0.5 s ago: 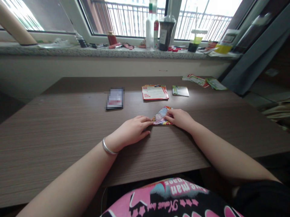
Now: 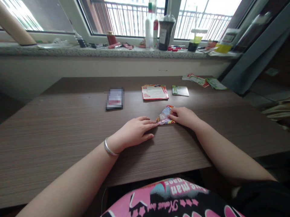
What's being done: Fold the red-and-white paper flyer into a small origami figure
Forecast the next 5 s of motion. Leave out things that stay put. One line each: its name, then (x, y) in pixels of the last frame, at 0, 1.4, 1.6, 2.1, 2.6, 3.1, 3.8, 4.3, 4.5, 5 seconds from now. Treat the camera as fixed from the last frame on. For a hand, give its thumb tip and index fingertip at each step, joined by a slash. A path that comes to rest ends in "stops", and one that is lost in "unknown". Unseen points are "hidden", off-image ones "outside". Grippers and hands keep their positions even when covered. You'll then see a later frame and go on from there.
red-and-white paper flyer: (167, 116) (170, 111) stops
left hand: (153, 135)/(160, 125) (151, 132)/(157, 128) (152, 131)/(156, 128) (149, 130)/(154, 128) (148, 129)/(152, 130) (150, 129)/(156, 126) (149, 128)/(152, 127) stops
right hand: (169, 116)/(173, 118) (158, 122)/(162, 122) (158, 122)/(162, 122) (157, 122)/(162, 122) (157, 122)/(162, 122) (158, 123)/(162, 122) (157, 122)/(159, 123) stops

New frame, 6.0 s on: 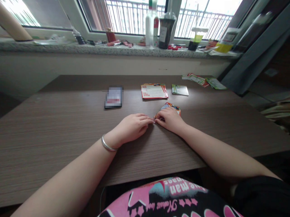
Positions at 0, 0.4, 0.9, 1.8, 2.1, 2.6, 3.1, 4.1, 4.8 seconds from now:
red-and-white paper flyer: (167, 108) (158, 107) (158, 108) (158, 109) (159, 109) (157, 109) (151, 120) (151, 121) (153, 123)
left hand: (148, 126)/(154, 124) (148, 127)/(151, 124) (148, 127)/(151, 124) (145, 127)/(149, 126) (144, 127)/(148, 127) (147, 127)/(147, 130) (151, 131)/(152, 114) (150, 139)/(148, 108) (151, 136)/(151, 111)
right hand: (156, 120)/(158, 120) (155, 123)/(152, 122) (156, 123)/(152, 123) (170, 112)/(169, 112) (173, 111)/(171, 111) (168, 111)/(170, 111) (160, 119)/(158, 113) (158, 120)/(155, 113) (161, 122)/(155, 118)

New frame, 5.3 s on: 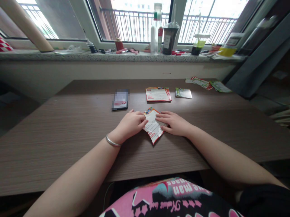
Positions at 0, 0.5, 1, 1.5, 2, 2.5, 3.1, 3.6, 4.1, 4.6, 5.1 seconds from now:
red-and-white paper flyer: (153, 125) (153, 127) (152, 127) (156, 126) (156, 122) (155, 119) (157, 121) (157, 119) (156, 116) stops
left hand: (148, 121)/(145, 125) (146, 130)/(148, 121) (143, 121)/(150, 115) (152, 139)/(160, 133) (155, 138)/(160, 128) (157, 136)/(159, 129) (157, 136)/(161, 133) (157, 135)/(163, 131) (159, 138)/(165, 129) (158, 138)/(161, 126) (158, 136)/(159, 122)
right hand: (161, 128)/(155, 120) (164, 135)/(157, 124) (165, 131)/(160, 129) (169, 124)/(162, 123) (164, 129)/(161, 128) (163, 123)/(162, 124) (165, 119)/(164, 120) (167, 115)/(167, 117) (167, 115)/(167, 116) (167, 115)/(167, 117) (167, 116)/(167, 111)

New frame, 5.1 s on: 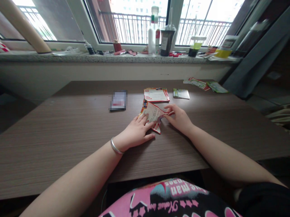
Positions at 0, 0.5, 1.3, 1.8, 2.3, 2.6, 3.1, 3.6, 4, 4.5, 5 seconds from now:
red-and-white paper flyer: (153, 115) (152, 117) (154, 117) (155, 121) (153, 121) (153, 120) (152, 119) (153, 119) (154, 116) (154, 114) (154, 114)
left hand: (155, 136)/(156, 122) (154, 131)/(154, 119) (154, 128)/(152, 110) (158, 134)/(155, 108) (156, 125)/(155, 107) (155, 124)/(156, 117) (154, 121)/(153, 120) (156, 121)/(155, 119) (154, 119)/(154, 118) (154, 119)/(153, 116) (153, 119)/(154, 119)
right hand: (164, 115)/(164, 111) (163, 117)/(164, 117) (162, 114)/(165, 115) (161, 117)/(161, 118) (159, 120)/(160, 120) (160, 120)/(160, 120) (160, 122)/(157, 118) (158, 121)/(157, 120) (159, 120)/(158, 118) (161, 118)/(159, 116) (161, 117)/(159, 117)

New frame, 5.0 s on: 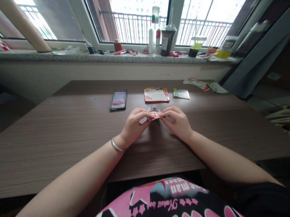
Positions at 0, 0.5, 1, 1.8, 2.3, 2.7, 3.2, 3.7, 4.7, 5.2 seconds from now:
left hand: (153, 119)/(154, 119) (153, 119)/(152, 119) (152, 118)/(151, 119) (153, 120)/(151, 121) (152, 119)/(150, 121) (152, 119)/(150, 121) (155, 122)/(152, 124) (155, 123)/(154, 123) (154, 124)/(151, 128) (153, 124)/(151, 127)
right hand: (161, 117)/(159, 117) (161, 118)/(160, 116) (162, 118)/(161, 117) (163, 116)/(163, 116) (162, 117)/(163, 118) (163, 117)/(163, 118) (160, 121)/(160, 122) (159, 121)/(157, 122) stops

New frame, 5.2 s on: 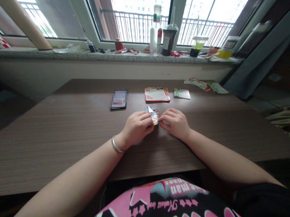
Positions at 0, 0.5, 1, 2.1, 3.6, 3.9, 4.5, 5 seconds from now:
left hand: (154, 123)/(152, 127) (154, 123)/(152, 125) (153, 123)/(151, 125) (153, 124)/(151, 126) (145, 117)/(148, 122) (145, 118)/(149, 120) (147, 116)/(150, 121) (149, 126)/(153, 126)
right hand: (159, 121)/(158, 123) (159, 121)/(159, 123) (159, 122)/(160, 122) (159, 122)/(160, 122) (165, 115)/(162, 109) (163, 117)/(161, 116) (160, 125)/(158, 126) (161, 125)/(158, 124)

